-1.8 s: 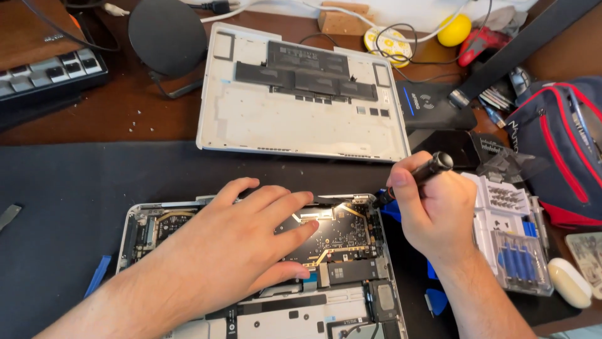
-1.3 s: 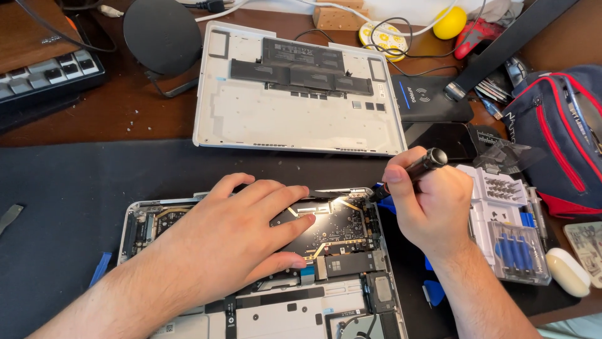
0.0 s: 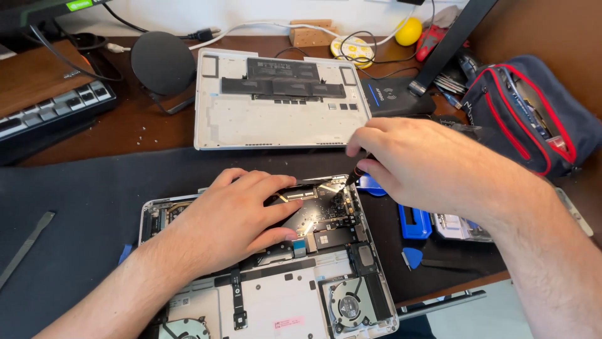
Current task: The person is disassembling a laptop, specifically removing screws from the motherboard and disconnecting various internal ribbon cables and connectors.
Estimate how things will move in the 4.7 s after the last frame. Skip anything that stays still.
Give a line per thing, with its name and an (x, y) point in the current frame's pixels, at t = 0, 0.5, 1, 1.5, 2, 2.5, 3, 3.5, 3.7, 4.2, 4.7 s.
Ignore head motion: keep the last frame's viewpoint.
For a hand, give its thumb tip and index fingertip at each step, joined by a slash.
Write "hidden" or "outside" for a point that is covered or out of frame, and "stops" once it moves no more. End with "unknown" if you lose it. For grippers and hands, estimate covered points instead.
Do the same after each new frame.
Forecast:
left hand: (294, 234)/(299, 203) (294, 231)/(299, 203) (348, 190)/(332, 168) (342, 188)/(339, 180) (347, 189)/(340, 174) (347, 190)/(336, 177) (341, 185)/(334, 173) (346, 183)/(348, 172) stops
right hand: (362, 165)/(356, 158) (350, 156)/(345, 146) (348, 151)/(355, 143) (352, 152)/(349, 144) (350, 146)/(349, 141) (360, 149)/(355, 141) (369, 145)/(363, 137) (368, 147)/(361, 136) (365, 147)/(360, 138) (364, 148)/(362, 141) (365, 149)/(364, 143)

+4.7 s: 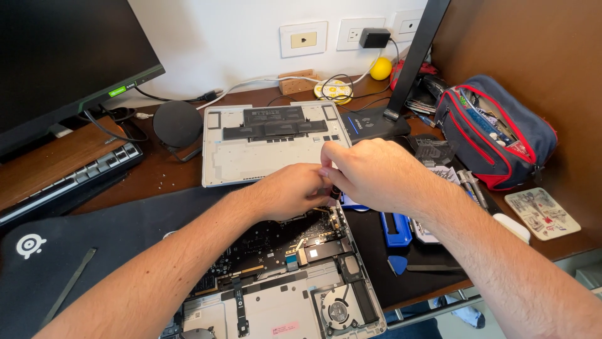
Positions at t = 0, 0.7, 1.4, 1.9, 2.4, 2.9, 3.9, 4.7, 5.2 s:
black precision screwdriver: (335, 191) (335, 186) (336, 182) (336, 192) (344, 174) (365, 176) (271, 191) (269, 191) (262, 199)
left hand: (328, 200)/(333, 193) (339, 196)/(332, 189) (330, 210)/(325, 197) (329, 210)/(326, 202) (328, 198)/(322, 192) (158, 203)/(156, 207) (153, 213)/(148, 220) (154, 211)/(150, 216) (158, 200)/(156, 200)
right hand: (332, 169)/(332, 165) (319, 174)/(326, 165) (328, 183)/(325, 172) (338, 174)/(336, 170) (350, 175)/(346, 161) (378, 162)/(373, 165) (266, 180)/(269, 185) (264, 181)/(268, 186) (257, 191)/(265, 188)

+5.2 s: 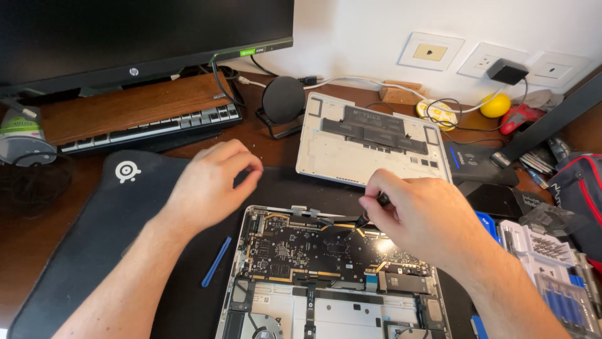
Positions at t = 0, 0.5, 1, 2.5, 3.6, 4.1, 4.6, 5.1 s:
black precision screwdriver: (371, 211) (370, 202) (368, 203) (378, 202) (377, 205) (380, 206) (396, 196) (420, 179)
left hand: (257, 174)/(256, 173) (359, 219)/(364, 206) (363, 219)/(361, 203) (367, 224)/(368, 214) (352, 227)/(350, 227) (354, 230)/(348, 219) (352, 225)/(349, 224) (357, 228)/(351, 215)
right hand: (369, 201)/(377, 200) (349, 210)/(370, 202) (352, 209)/(367, 202) (368, 199)/(373, 197) (382, 210)/(372, 201) (371, 197)/(374, 195) (385, 187)/(388, 186) (434, 147)/(432, 158)

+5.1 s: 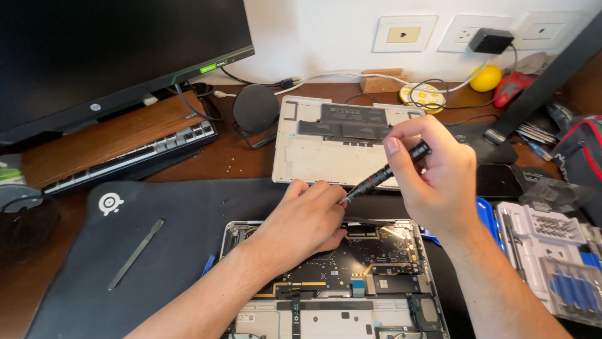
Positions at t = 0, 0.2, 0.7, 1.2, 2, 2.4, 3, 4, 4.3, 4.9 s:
black precision screwdriver: (384, 174) (393, 167) (411, 151) (410, 151) (409, 152) (408, 151) (408, 151) (447, 131) (444, 131) (432, 143)
left hand: (339, 231)/(331, 218) (342, 222)/(326, 226) (335, 233)/(330, 235) (331, 228)/(326, 228) (331, 230)/(328, 231) (332, 225)/(329, 224) (343, 226)/(340, 215) (334, 228)/(330, 223) (329, 221)/(322, 220) (211, 200)/(207, 205)
right hand: (393, 139)/(394, 150) (403, 130)/(402, 139) (432, 111)/(432, 122) (430, 111)/(430, 122) (428, 112)/(427, 124) (426, 113)/(426, 124) (430, 111)/(419, 113) (479, 94)/(471, 104) (475, 94)/(469, 105) (464, 106)/(457, 114)

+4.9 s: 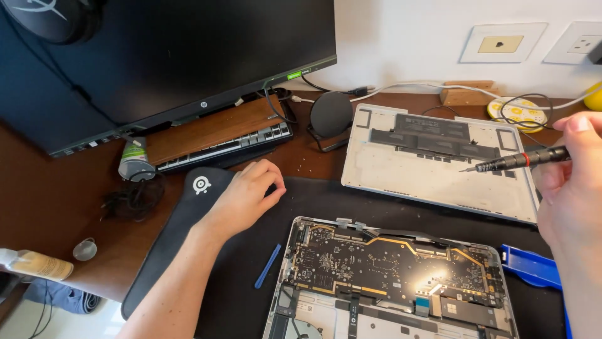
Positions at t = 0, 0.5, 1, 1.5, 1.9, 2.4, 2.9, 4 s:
black precision screwdriver: (529, 159) (526, 159) (523, 159) (498, 169) (421, 208) (471, 194) (413, 207) (393, 212)
left hand: (283, 191)/(279, 195) (284, 193)/(289, 187) (265, 169)/(277, 174) (254, 160)/(262, 162) (353, 205)/(362, 205) (341, 220)/(330, 228) (348, 229)/(385, 215) (352, 227)/(369, 216)
right hand: (578, 121)/(567, 129) (574, 123)/(561, 130) (567, 123)/(553, 133) (518, 133)/(525, 135) (436, 181)/(434, 193) (483, 146)/(484, 179) (428, 183)/(426, 196) (397, 195)/(402, 202)

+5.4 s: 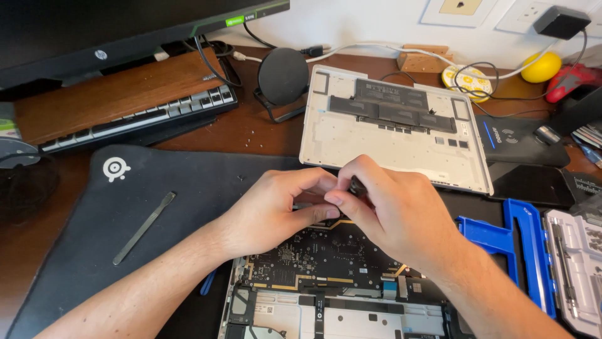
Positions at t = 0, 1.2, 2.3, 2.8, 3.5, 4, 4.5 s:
black precision screwdriver: (355, 189) hidden hidden (347, 197) (343, 198) (346, 201) (343, 210)
left hand: (337, 214)/(343, 204) (335, 226)/(346, 220) (348, 236)/(333, 213) (338, 225)/(348, 215) (337, 228)/(340, 222) (337, 227)/(340, 223) (342, 242)/(340, 225)
right hand: (334, 197)/(348, 189) (330, 201)/(326, 190) (333, 198)/(333, 194) (350, 203)/(341, 198) (338, 200)/(334, 189) (341, 204)/(337, 197) (342, 210)/(341, 207)

